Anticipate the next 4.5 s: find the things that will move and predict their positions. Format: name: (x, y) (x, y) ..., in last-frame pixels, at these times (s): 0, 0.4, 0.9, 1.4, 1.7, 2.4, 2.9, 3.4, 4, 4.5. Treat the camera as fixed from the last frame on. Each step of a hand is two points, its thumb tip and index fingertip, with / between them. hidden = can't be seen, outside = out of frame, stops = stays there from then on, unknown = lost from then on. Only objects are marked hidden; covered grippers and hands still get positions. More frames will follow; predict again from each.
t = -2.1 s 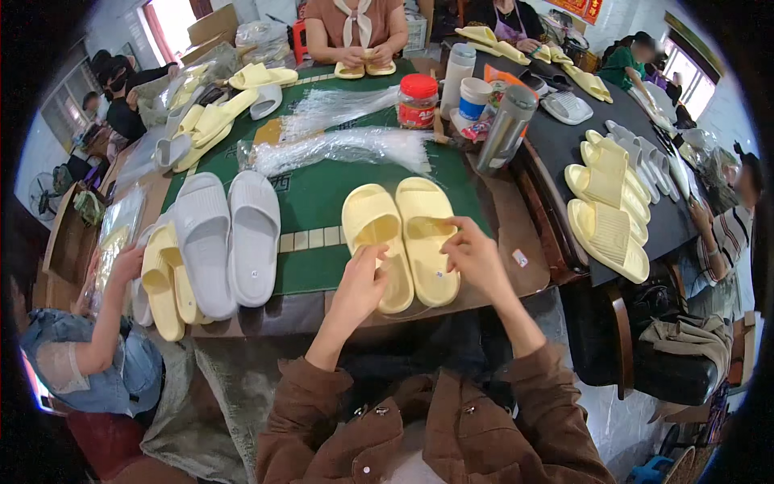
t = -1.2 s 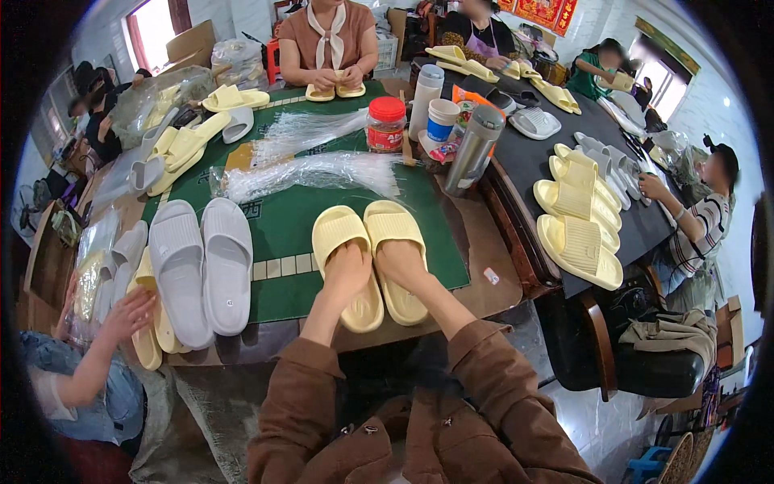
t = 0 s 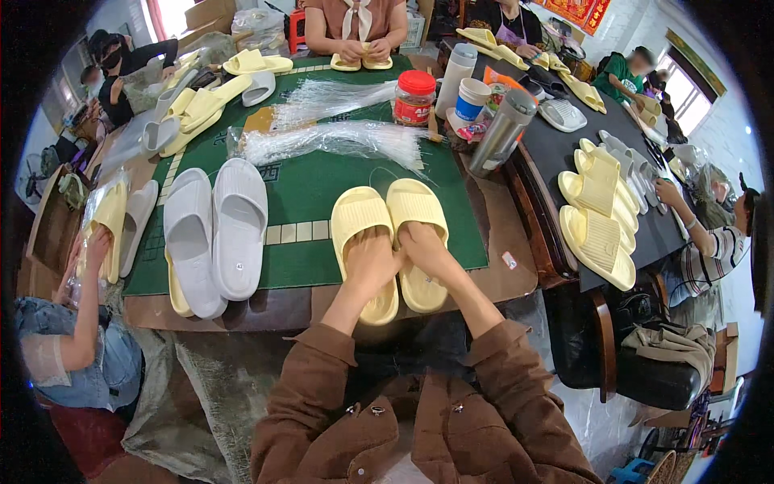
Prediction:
thin clear plastic tie: hidden (419, 239) (403, 209) (389, 185) (378, 180) (388, 172) (393, 176) (406, 173) (402, 176) hidden
left hand: (402, 247)/(382, 229) (410, 244)/(383, 234) (410, 244)/(382, 238) (394, 265)/(381, 246) (367, 185)/(364, 176) (378, 177)/(380, 178) (382, 183)/(382, 182) (389, 183)/(389, 183) (390, 186)/(388, 185) (417, 222)/(402, 197)
right hand: (401, 231)/(404, 235) (439, 240)/(432, 229) (372, 192)/(377, 189) (392, 169)/(389, 176) (389, 170)/(384, 178) (400, 178)/(390, 161) (401, 166)/(395, 172) (422, 160)/(411, 160) (428, 155)/(416, 156) (460, 155)/(446, 153)

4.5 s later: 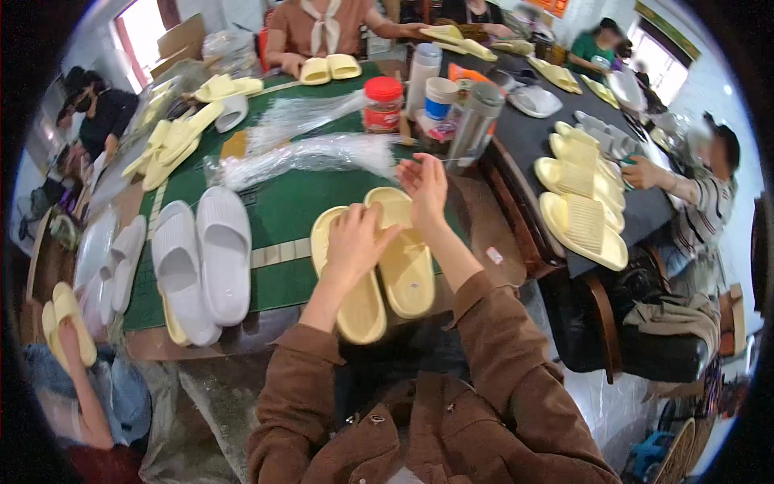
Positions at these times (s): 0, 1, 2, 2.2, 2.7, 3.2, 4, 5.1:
pair of yellow slippers: (373, 260) (373, 259) (381, 259) (373, 262) (375, 258) (299, 277) (217, 270) (215, 272)
pair of yellow slippers: (582, 212) (582, 212) (584, 208) (575, 209) (572, 206) (578, 206) (440, 266) (374, 258)
left hand: (394, 230)/(377, 206) (376, 231)/(370, 203) (392, 233)/(387, 205) (420, 284)/(410, 248) (412, 274)/(386, 247) (309, 292)/(304, 265) (215, 286)/(215, 266) (327, 229)/(330, 218)
right hand: (429, 156)/(415, 156) (667, 230)/(666, 220) (598, 209)/(603, 192) (585, 208)/(589, 192) (586, 206)/(587, 191) (589, 206)/(591, 193) (455, 256)/(455, 243) (406, 263)/(407, 259)

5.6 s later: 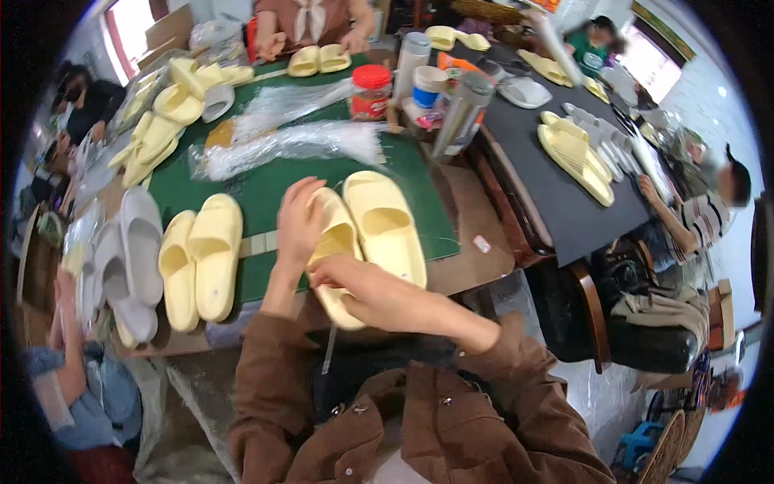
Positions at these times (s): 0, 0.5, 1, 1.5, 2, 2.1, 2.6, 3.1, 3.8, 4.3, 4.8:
thin clear plastic tie: (329, 345) (329, 248) (324, 270) (360, 331) hidden hidden hidden hidden (349, 215) (341, 180) (340, 184)
left hand: (318, 200)/(320, 184) (319, 256)/(325, 236) (276, 256)/(245, 227) (329, 296)/(332, 288) (346, 271)/(338, 257) (346, 268)/(336, 252) (352, 257)/(334, 233) (376, 249)/(360, 237) (370, 235)/(357, 249) stops
right hand: (344, 294)/(320, 282) (336, 265)/(337, 259) (374, 291)/(369, 281) (399, 309)/(381, 295) (413, 305)/(389, 289) (415, 302)/(391, 283) (400, 268)/(388, 252) (381, 244)/(369, 222) (386, 212)/(374, 208) (344, 169)/(346, 162) (335, 173)/(339, 163)

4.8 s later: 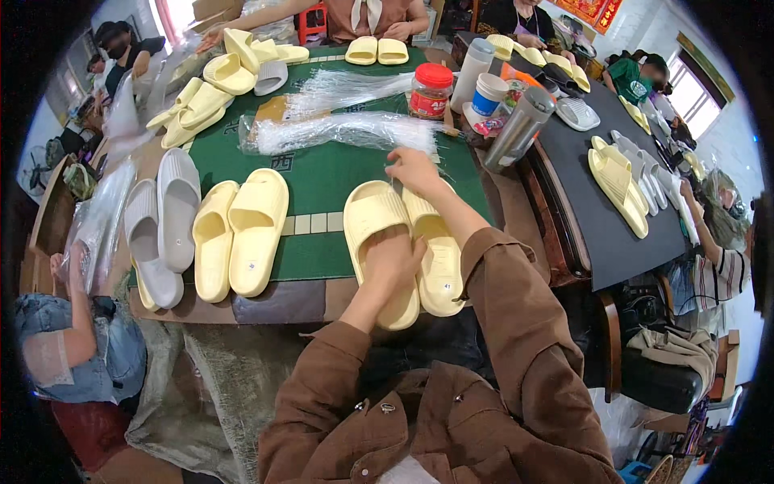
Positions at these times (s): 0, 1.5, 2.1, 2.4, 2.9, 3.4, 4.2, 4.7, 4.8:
thin clear plastic tie: (391, 177) (407, 170) (420, 161) (393, 172) hidden hidden hidden hidden hidden
left hand: (422, 237)/(404, 246) (398, 182)/(398, 181) (395, 181)/(394, 181) (381, 176)/(384, 174) (378, 179)/(381, 179) (383, 185)/(386, 185) stops
right hand: (388, 165)/(392, 156) (419, 150)/(412, 160) (428, 148)/(419, 156) (403, 154)/(395, 162) (473, 151)/(461, 154) (580, 210)/(574, 201) (604, 244)/(603, 237) (660, 251)/(656, 244) (658, 253)/(654, 246)

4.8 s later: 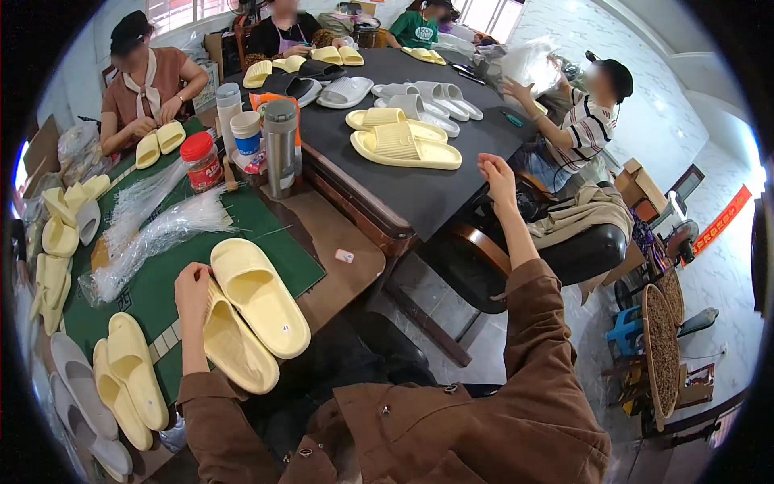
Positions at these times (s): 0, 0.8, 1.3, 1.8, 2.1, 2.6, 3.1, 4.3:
stack of clear plastic bags: (528, 65) (528, 65) (528, 65) (490, 177) (500, 175) (483, 182) (164, 271) (66, 414)
left hand: (202, 269)/(205, 270) (200, 270)/(201, 271) (202, 270)/(203, 270) (210, 219)/(209, 192) (477, 172)/(478, 135) (498, 303)/(503, 228) (235, 344)/(215, 287) (80, 444)/(62, 408)
right hand: (486, 160)/(479, 157) (433, 204)/(431, 194) (518, 172)/(512, 169) (528, 178)/(515, 169) (524, 183)/(512, 177) (516, 230)/(499, 221) (202, 271)/(185, 277) (201, 269)/(195, 278)

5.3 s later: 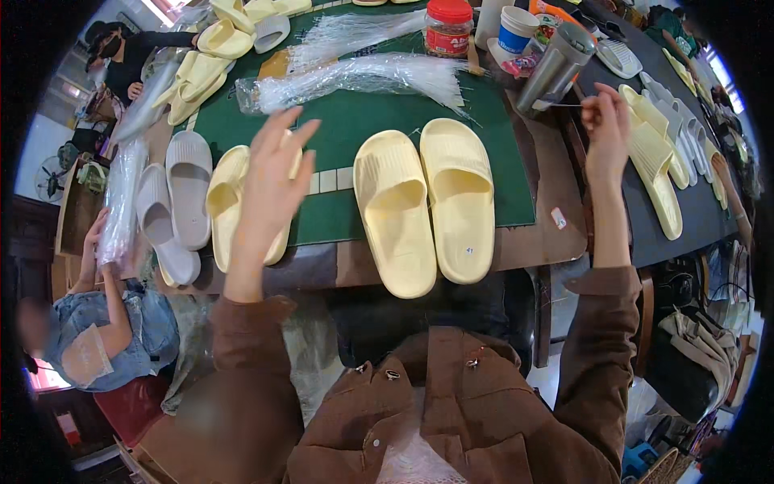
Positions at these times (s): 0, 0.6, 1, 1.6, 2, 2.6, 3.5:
pair of yellow slippers: (424, 204) (424, 204) (422, 200) (425, 199) (309, 180) (197, 200) (197, 193)
pair of yellow slippers: (652, 157) (652, 157) (641, 139) (627, 191) (521, 219) (443, 196) (446, 195)
thin clear plastic tie: (561, 105) (674, 179) hidden hidden hidden hidden (510, 110)
left hand: (302, 152)/(312, 122) (406, 253)/(415, 217) (440, 228)/(435, 189) (443, 201)/(435, 169) (318, 183)/(317, 152) (201, 195)/(195, 171) (207, 198)/(193, 175)
right hand: (605, 96)/(595, 87) (684, 192)/(683, 184) (647, 137)/(656, 128) (645, 177)/(645, 163) (544, 207)/(546, 193) (482, 186)/(488, 178) (540, 110)/(543, 116)

